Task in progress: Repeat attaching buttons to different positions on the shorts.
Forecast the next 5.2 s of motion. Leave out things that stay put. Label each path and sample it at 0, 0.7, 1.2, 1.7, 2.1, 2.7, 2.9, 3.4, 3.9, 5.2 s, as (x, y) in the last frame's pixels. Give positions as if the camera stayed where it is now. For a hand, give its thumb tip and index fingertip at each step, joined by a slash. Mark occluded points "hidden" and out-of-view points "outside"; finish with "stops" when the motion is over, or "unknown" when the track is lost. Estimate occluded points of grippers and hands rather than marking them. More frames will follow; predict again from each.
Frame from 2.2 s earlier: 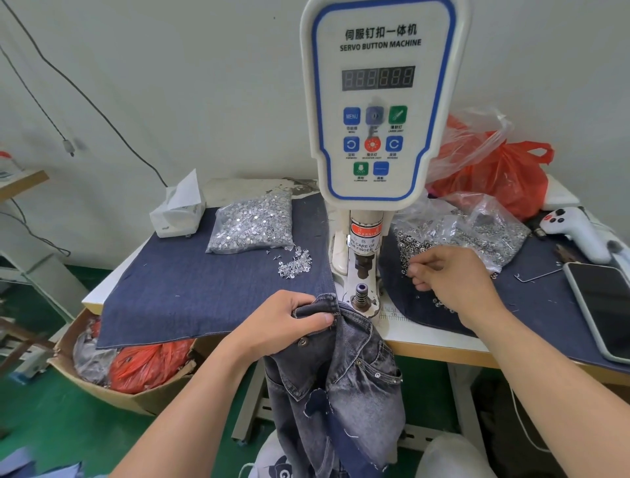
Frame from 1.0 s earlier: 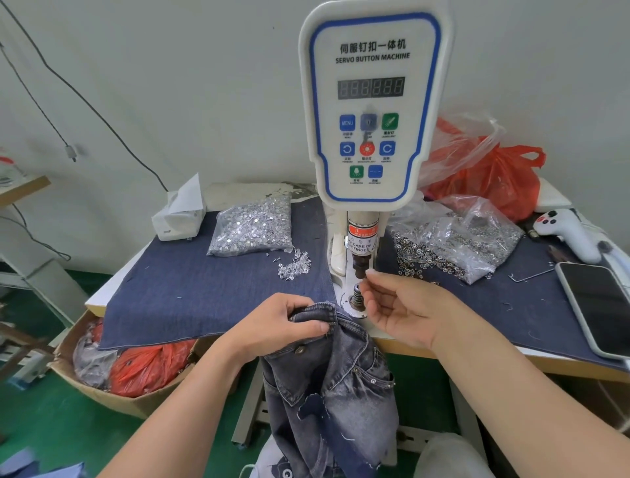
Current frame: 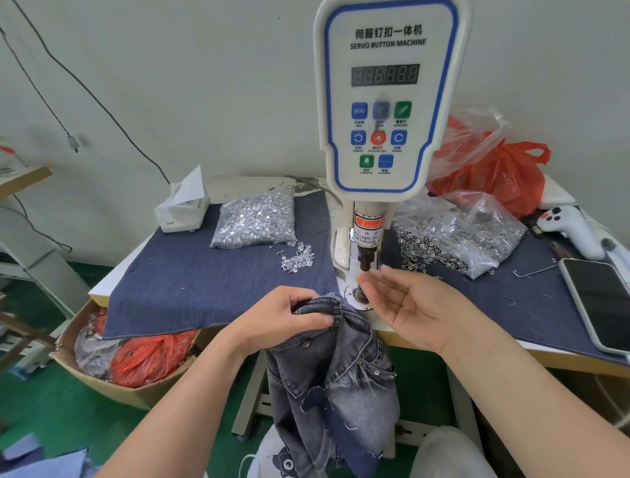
gray denim shorts: (333, 384) (362, 388) (376, 389) (398, 383) (397, 385) (399, 388) (401, 390) (400, 389) (401, 389) (383, 354)
small silver rivet: hidden hidden hidden hidden (298, 256) (355, 267) (362, 274) (366, 277) (366, 280) hidden
left hand: (330, 316)/(327, 318) (301, 351)/(330, 315) (326, 338)/(319, 336) (293, 264)/(291, 268) (299, 258)/(300, 258) (350, 271)/(353, 267) (362, 275)/(363, 269) (362, 277)/(369, 271) (359, 268)/(359, 267) (353, 262)/(345, 289)
right hand: (374, 271)/(363, 277) (379, 356)/(374, 335) (383, 337)/(409, 338) (394, 324)/(430, 324) (393, 322)/(429, 323) (394, 322)/(430, 325) (393, 322)/(430, 323) (393, 321)/(430, 325) (394, 321)/(430, 323) (383, 271)/(376, 285)

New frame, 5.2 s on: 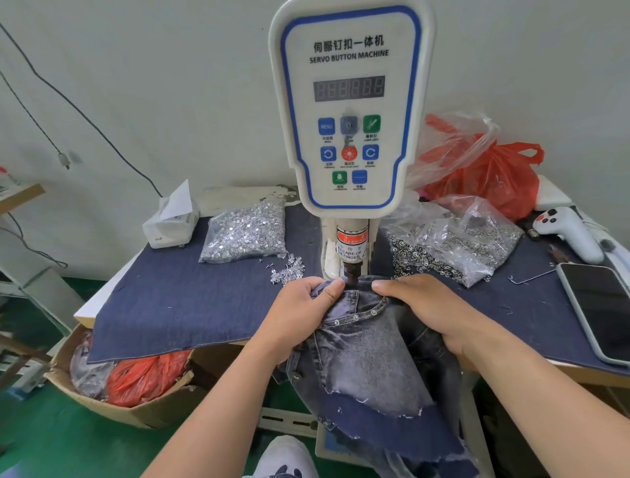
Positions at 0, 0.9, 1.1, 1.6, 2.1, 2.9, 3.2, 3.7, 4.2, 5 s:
gray denim shorts: (374, 373) (379, 367) (376, 367) (374, 367) (373, 368) (369, 370) (368, 370) (367, 373) (373, 371) (371, 398)
left hand: (341, 276)/(334, 304) (328, 287)/(331, 289) (327, 287)/(330, 289) (327, 288)/(331, 288) (327, 287)/(331, 288) (327, 287)/(330, 288) (326, 290)/(330, 289) (327, 291)/(330, 291) (333, 293)/(335, 294) (361, 325)/(367, 332)
right hand: (372, 284)/(366, 299) (364, 289)/(366, 302) (365, 287)/(374, 305) (367, 285)/(377, 303) (368, 287)/(370, 302) (367, 289)/(373, 305) (367, 288)/(373, 305) (367, 289)/(371, 305) (376, 303)/(378, 315) (419, 267)/(419, 276)

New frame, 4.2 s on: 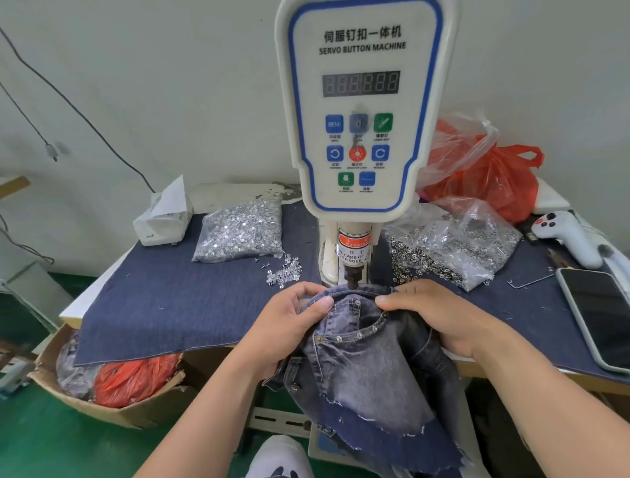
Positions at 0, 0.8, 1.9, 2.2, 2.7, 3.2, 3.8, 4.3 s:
gray denim shorts: (372, 377) (371, 406) (316, 402) (317, 403) (315, 404) (314, 406) (313, 410) (353, 423)
metal button cap: hidden hidden (406, 258) (379, 273) (362, 278) (355, 289) hidden hidden
left hand: (332, 296)/(333, 297) (361, 331)/(367, 337) (324, 316)/(300, 336) (324, 315)/(302, 336) (322, 316)/(298, 335) (324, 316)/(299, 336) (324, 325)/(321, 345) (341, 352)/(349, 361)
right hand: (376, 307)/(377, 319) (419, 270)/(419, 279) (405, 254)/(414, 272) (374, 275)/(379, 281) (356, 278)/(358, 291) (352, 285)/(351, 296) (382, 300)/(369, 314) (371, 389)/(349, 356)

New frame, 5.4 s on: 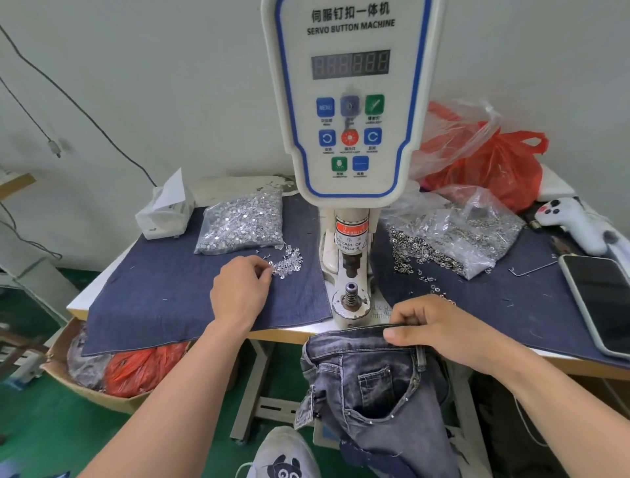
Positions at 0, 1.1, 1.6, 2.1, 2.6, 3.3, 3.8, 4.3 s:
gray denim shorts: (379, 402) (380, 404) (381, 404) (381, 405) (381, 406) (380, 408) (381, 420) (382, 385)
small silver rivet: hidden (262, 257) (315, 269) (352, 282) (355, 284) (352, 284) (351, 288) hidden
left hand: (267, 265)/(268, 266) (258, 249)/(265, 260) (308, 271)/(308, 266) (351, 283)/(353, 277) (350, 284)/(359, 278) (349, 282)/(352, 274) (360, 372)/(339, 370) (350, 311)/(346, 327)
right hand: (379, 334)/(397, 345) (377, 334)/(397, 346) (376, 334)/(397, 344) (378, 333)/(397, 344) (381, 334)/(395, 343) (377, 333)/(398, 345) (380, 328)/(395, 345) (382, 293)/(381, 308)

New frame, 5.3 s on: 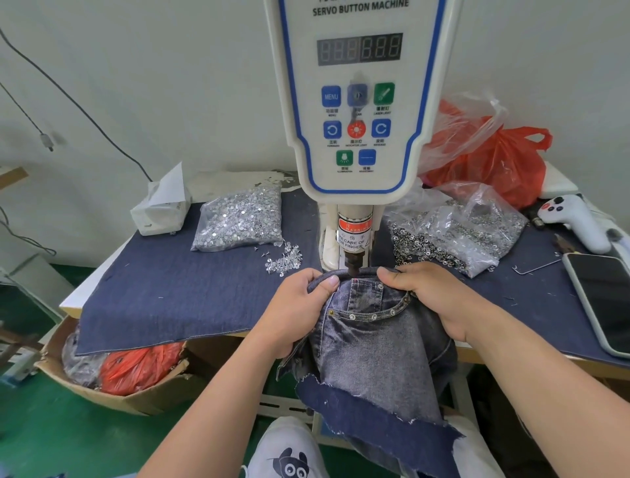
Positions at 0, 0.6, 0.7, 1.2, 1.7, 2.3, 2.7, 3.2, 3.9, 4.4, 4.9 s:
gray denim shorts: (376, 367) (373, 368) (373, 368) (372, 368) (373, 368) (373, 368) (374, 370) (377, 366) (400, 398) (395, 387) (322, 387)
left hand: (332, 275)/(329, 292) (328, 279)/(325, 294) (328, 279)/(325, 294) (334, 284)/(329, 297) (334, 291)/(327, 297) (335, 292)/(328, 296) (335, 290)/(328, 295) (324, 299)/(332, 303) (373, 362)/(359, 312) (326, 302)/(338, 319) (323, 290)/(283, 319)
right hand: (374, 271)/(367, 286) (371, 276)/(363, 289) (371, 276)/(363, 289) (370, 276)/(365, 290) (373, 278)/(366, 292) (375, 279)/(366, 292) (372, 278)/(365, 291) (382, 280)/(368, 286) (375, 331)/(372, 340) (385, 319)/(381, 300) (416, 266)/(417, 267)

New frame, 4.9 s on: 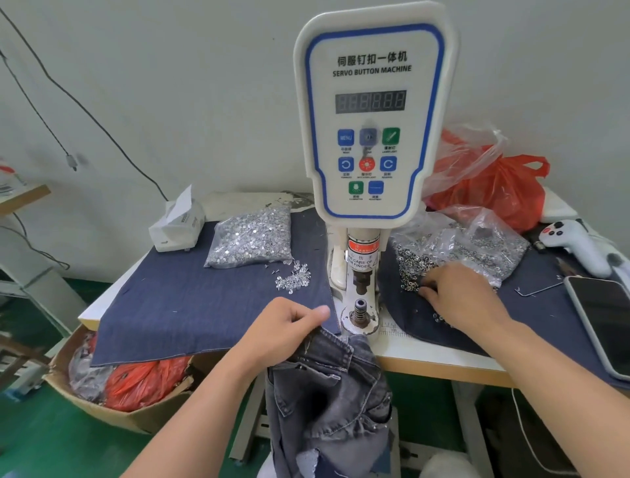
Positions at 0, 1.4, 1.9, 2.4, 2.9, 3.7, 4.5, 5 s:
gray denim shorts: (330, 402) (327, 410) (327, 411) (376, 419) (417, 421) (414, 434) stops
small silver rivet: hidden hidden hidden hidden hidden hidden (334, 281) (357, 297)
left hand: (331, 307)/(293, 335) (324, 309)/(290, 337) (327, 307)/(292, 339) (346, 307)/(346, 342) (284, 286)/(278, 286) (283, 280)/(284, 279) (331, 285)/(331, 278) (355, 296)/(356, 296)
right hand: (420, 286)/(422, 287) (358, 292)/(354, 299) (370, 295)/(358, 302) (385, 324)/(412, 339) (378, 326)/(392, 342) (376, 324)/(398, 342) stops

